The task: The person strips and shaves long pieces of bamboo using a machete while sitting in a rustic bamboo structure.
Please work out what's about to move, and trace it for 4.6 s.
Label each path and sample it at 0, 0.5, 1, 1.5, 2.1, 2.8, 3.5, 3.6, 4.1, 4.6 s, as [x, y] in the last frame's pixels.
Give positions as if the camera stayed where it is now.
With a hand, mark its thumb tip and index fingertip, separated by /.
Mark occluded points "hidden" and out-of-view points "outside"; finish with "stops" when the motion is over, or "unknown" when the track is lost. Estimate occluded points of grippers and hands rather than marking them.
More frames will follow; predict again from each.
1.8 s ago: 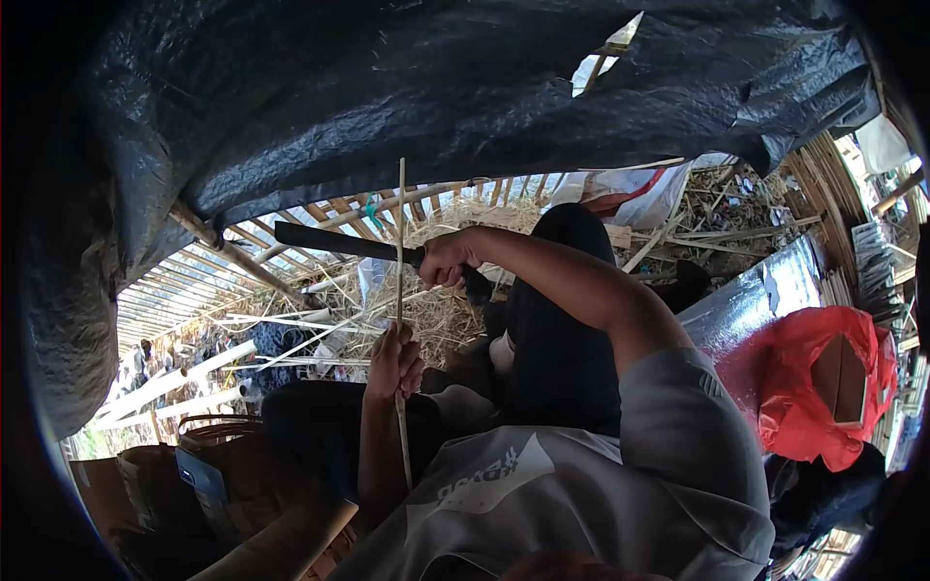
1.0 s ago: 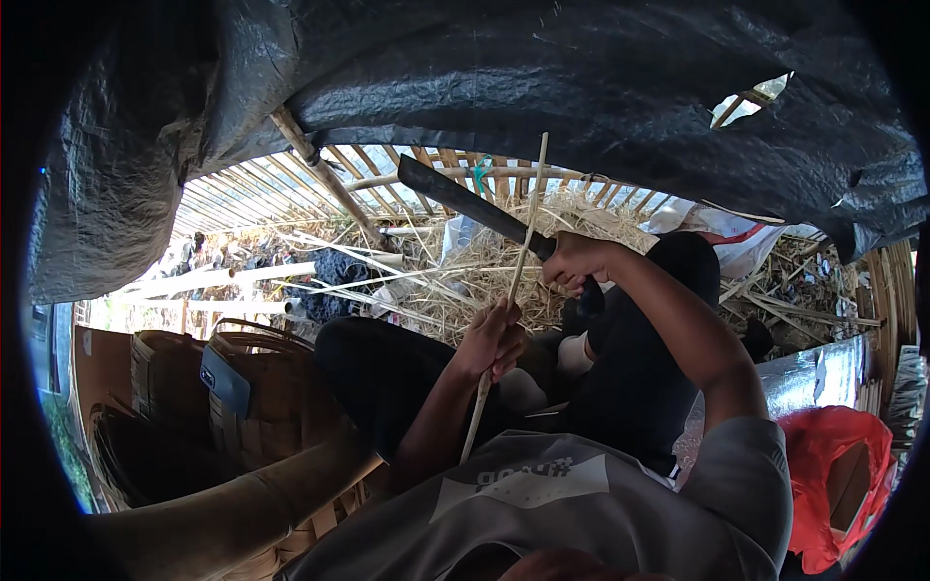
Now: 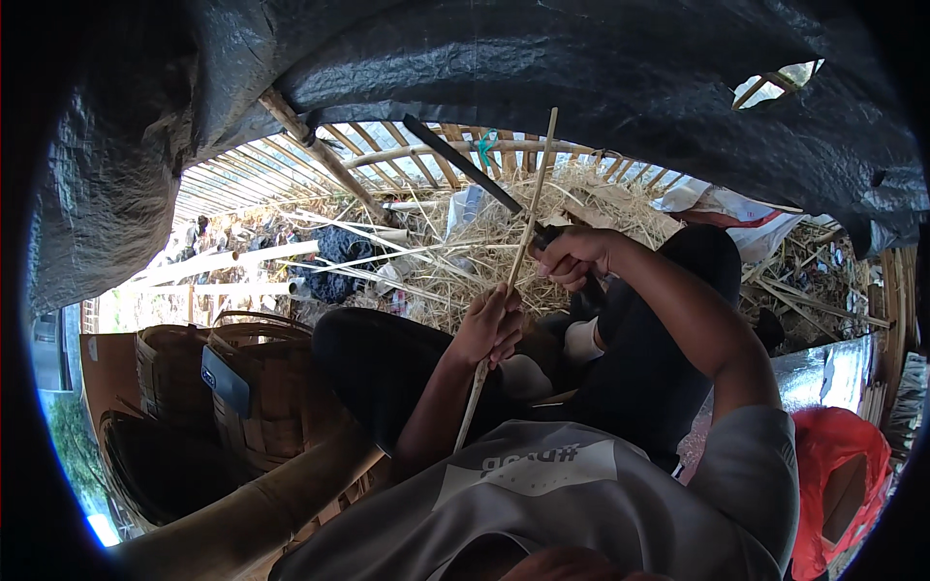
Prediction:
dark-bladed machete: [501, 196] [493, 214] [494, 207] [495, 186] [479, 214] [484, 224] [476, 222] [467, 232] [482, 213] [487, 219]
left hand: [507, 283]/[510, 311] [506, 280]/[510, 312] [499, 270]/[508, 297] [488, 267]/[500, 295] [495, 270]/[508, 296] [499, 275]/[508, 304] [497, 264]/[510, 288] [498, 270]/[511, 295] [490, 264]/[507, 290] [497, 284]/[512, 309]
right hand: [549, 272]/[571, 261] [552, 276]/[553, 268] [547, 264]/[549, 256] [534, 254]/[536, 247] [515, 237]/[544, 256] [513, 234]/[553, 261] [506, 239]/[540, 268] [504, 249]/[540, 274] [510, 225]/[543, 260] [513, 242]/[535, 245]

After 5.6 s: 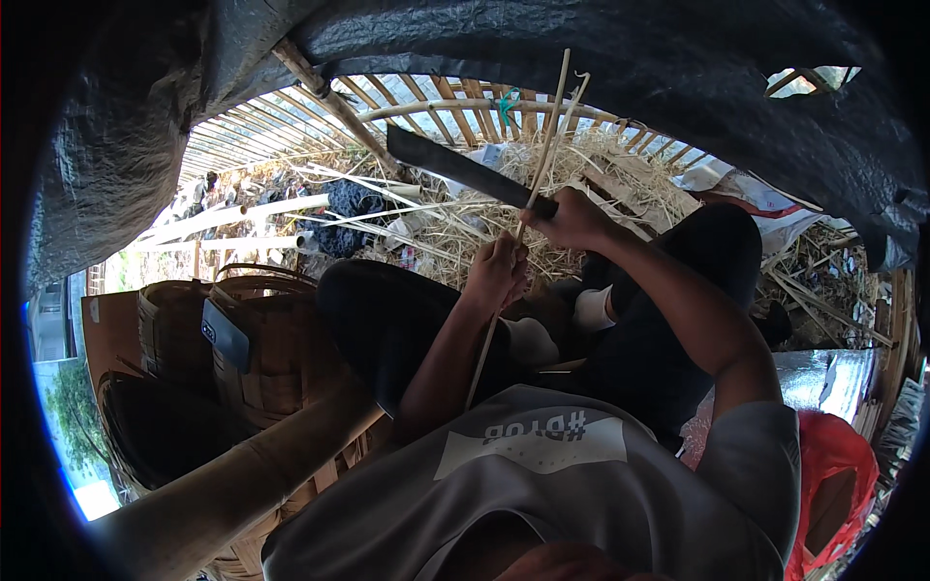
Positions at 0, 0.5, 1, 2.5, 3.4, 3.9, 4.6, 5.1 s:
dark-bladed machete: [494, 184] [497, 190] [497, 189] [492, 202] [481, 204] [486, 205] [471, 220] [443, 199]
long thin bamboo strip: [522, 228] [519, 239] [522, 232] [515, 237] [514, 232] [519, 240] [496, 227] [460, 235]
left hand: [506, 230]/[522, 258] [505, 233]/[522, 261] [505, 226]/[523, 257] [502, 226]/[517, 256] [496, 220]/[515, 249] [503, 226]/[520, 254] [493, 222]/[488, 213] [459, 215]/[456, 217]
right hand: [521, 220]/[543, 226] [526, 202]/[549, 242] [532, 204]/[557, 246] [537, 251]/[548, 255] [514, 215]/[543, 246] [525, 206]/[554, 250] [495, 241]/[522, 245] [466, 224]/[493, 240]

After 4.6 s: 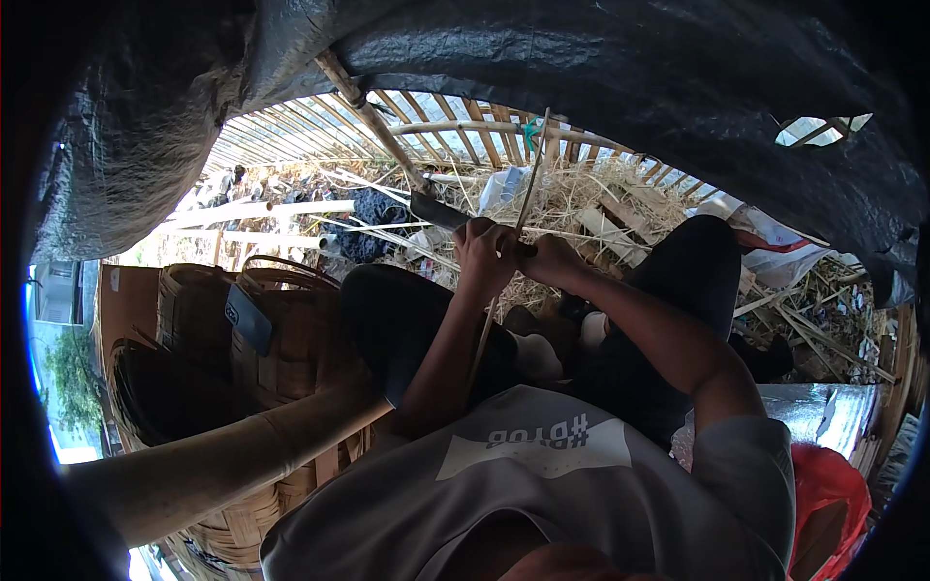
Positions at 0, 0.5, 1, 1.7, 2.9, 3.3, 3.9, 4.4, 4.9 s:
dark-bladed machete: [491, 238] [467, 216] [467, 195] [446, 198] [548, 155] [654, 143] [586, 206] [585, 224] [516, 240]
long thin bamboo strip: [513, 247] [480, 251] [474, 254] [454, 266] [497, 263] [485, 266] [490, 270] [497, 268] [499, 283]
left hand: [511, 241]/[507, 233] [480, 233]/[478, 234] [472, 234]/[485, 252] [456, 251]/[462, 276] [499, 265]/[504, 279] [495, 245]/[502, 256] [483, 240]/[503, 258] [492, 246]/[509, 263] [496, 261]/[515, 266]
right hand: [512, 260]/[537, 265] [486, 241]/[510, 259] [474, 234]/[498, 237] [447, 229]/[469, 238] [556, 195]/[567, 197] [653, 180]/[652, 195] [574, 274]/[580, 281] [575, 264]/[592, 280] [540, 272]/[555, 268]

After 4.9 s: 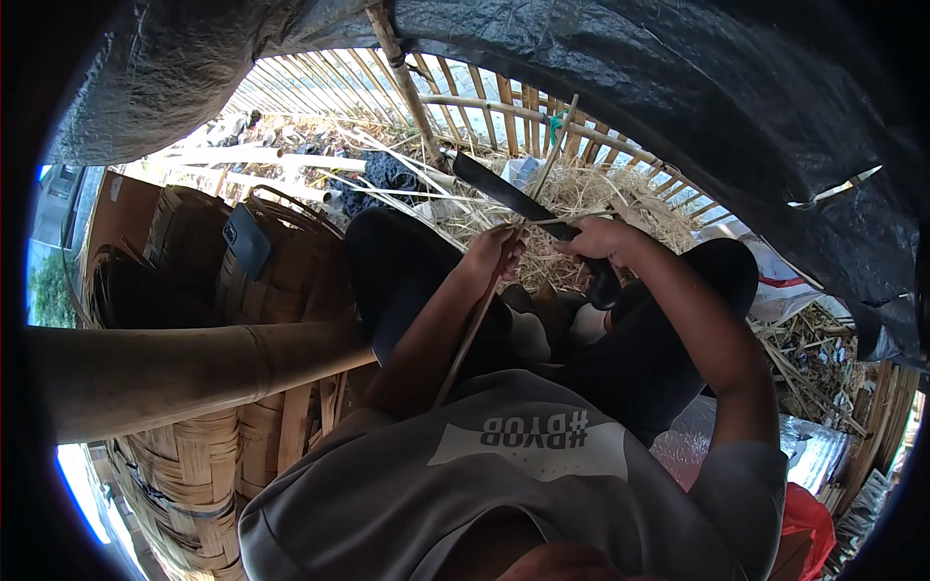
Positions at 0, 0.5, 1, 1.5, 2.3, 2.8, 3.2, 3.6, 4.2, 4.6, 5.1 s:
dark-bladed machete: [532, 211] [510, 205] [542, 188] [556, 179] [577, 162] [516, 214] [513, 223] [520, 230] [524, 233] [538, 234] [524, 235]
long thin bamboo strip: [507, 250] [519, 253] [516, 245] [527, 241] [525, 245] [527, 240] [529, 247] [530, 260] [530, 260] [532, 270] [535, 271]
left hand: [508, 228]/[525, 237] [509, 254]/[518, 283] [510, 251]/[518, 263] [520, 251]/[528, 257] [516, 245]/[528, 260] [518, 244]/[530, 261] [519, 252]/[530, 271] [520, 257]/[529, 281] [520, 262]/[526, 285] [527, 264]/[527, 291] [534, 266]/[530, 292]
right hand: [551, 245]/[564, 246] [553, 238]/[561, 234] [569, 228]/[574, 222] [577, 219]/[582, 223] [585, 214]/[591, 218] [531, 237]/[564, 252] [533, 225]/[550, 262] [543, 227]/[558, 270] [543, 262]/[559, 275] [547, 243]/[571, 261] [544, 234]/[565, 268]

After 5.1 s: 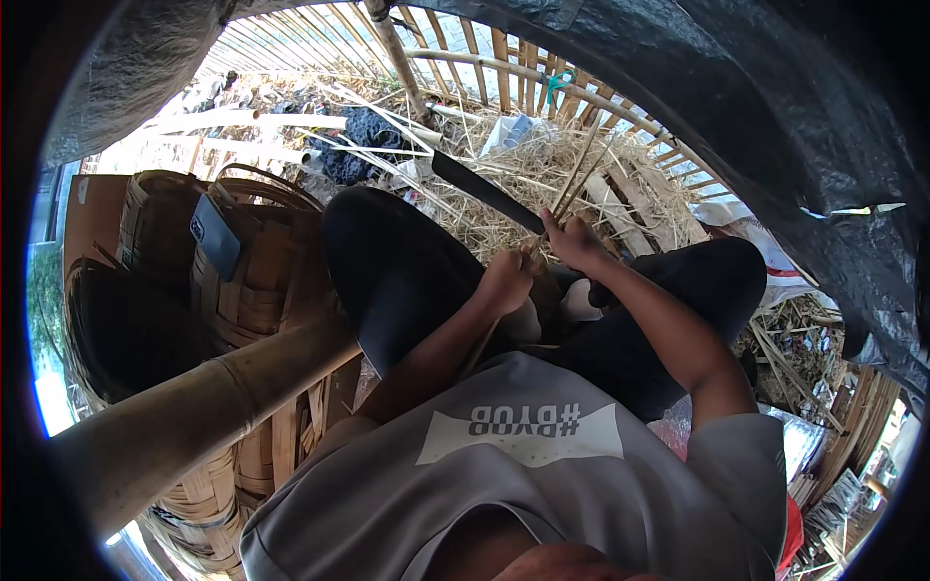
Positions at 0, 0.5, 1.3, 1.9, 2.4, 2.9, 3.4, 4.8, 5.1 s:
dark-bladed machete: [519, 212] [519, 211] [547, 211] [548, 194] [530, 212] [541, 203] [540, 202] [599, 154] [556, 168]
long thin bamboo strip: [529, 253] [531, 253] [536, 247] [538, 251] [536, 255] [536, 252] [537, 250] [529, 233] [531, 239]
left hand: [529, 248]/[523, 274] [528, 250]/[521, 277] [532, 249]/[526, 277] [536, 251]/[528, 278] [537, 254]/[532, 275] [536, 249]/[530, 278] [537, 250]/[530, 278] [521, 229]/[535, 250] [525, 233]/[536, 255]
right hand: [541, 214]/[561, 249] [542, 218]/[549, 252] [578, 247]/[583, 234] [563, 206]/[575, 235] [562, 207]/[572, 234] [555, 207]/[557, 247] [557, 209]/[556, 251] [620, 185]/[631, 181] [600, 223]/[611, 211]

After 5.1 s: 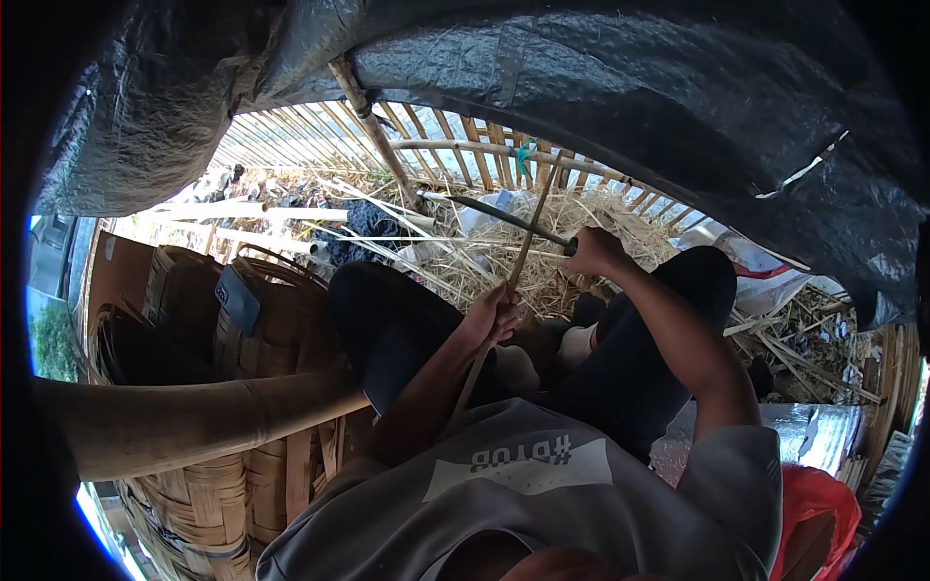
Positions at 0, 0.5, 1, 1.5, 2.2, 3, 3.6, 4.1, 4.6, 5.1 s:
dark-bladed machete: [526, 225] [503, 265] [502, 266] [551, 213] [529, 213] [521, 220] [580, 206] [598, 210] [552, 217] [495, 268]
long thin bamboo strip: [510, 289] [509, 295] [504, 294] [512, 305] [509, 294] [517, 305] [531, 296] [506, 295] [510, 283] [507, 292]
left hand: [504, 284]/[517, 302] [511, 298]/[502, 311] [507, 293]/[501, 313] [514, 308]/[509, 324] [500, 280]/[516, 303] [516, 294]/[521, 313] [519, 310]/[522, 332] [502, 292]/[511, 314] [506, 270]/[518, 294] [504, 285]/[512, 305]
right hand: [572, 266]/[582, 254] [551, 290]/[560, 281] [553, 278]/[557, 275] [577, 239]/[590, 232] [524, 246]/[537, 251] [569, 254]/[577, 245] [597, 228]/[608, 224] [604, 239]/[611, 239] [582, 253]/[590, 251] [550, 281]/[553, 274]

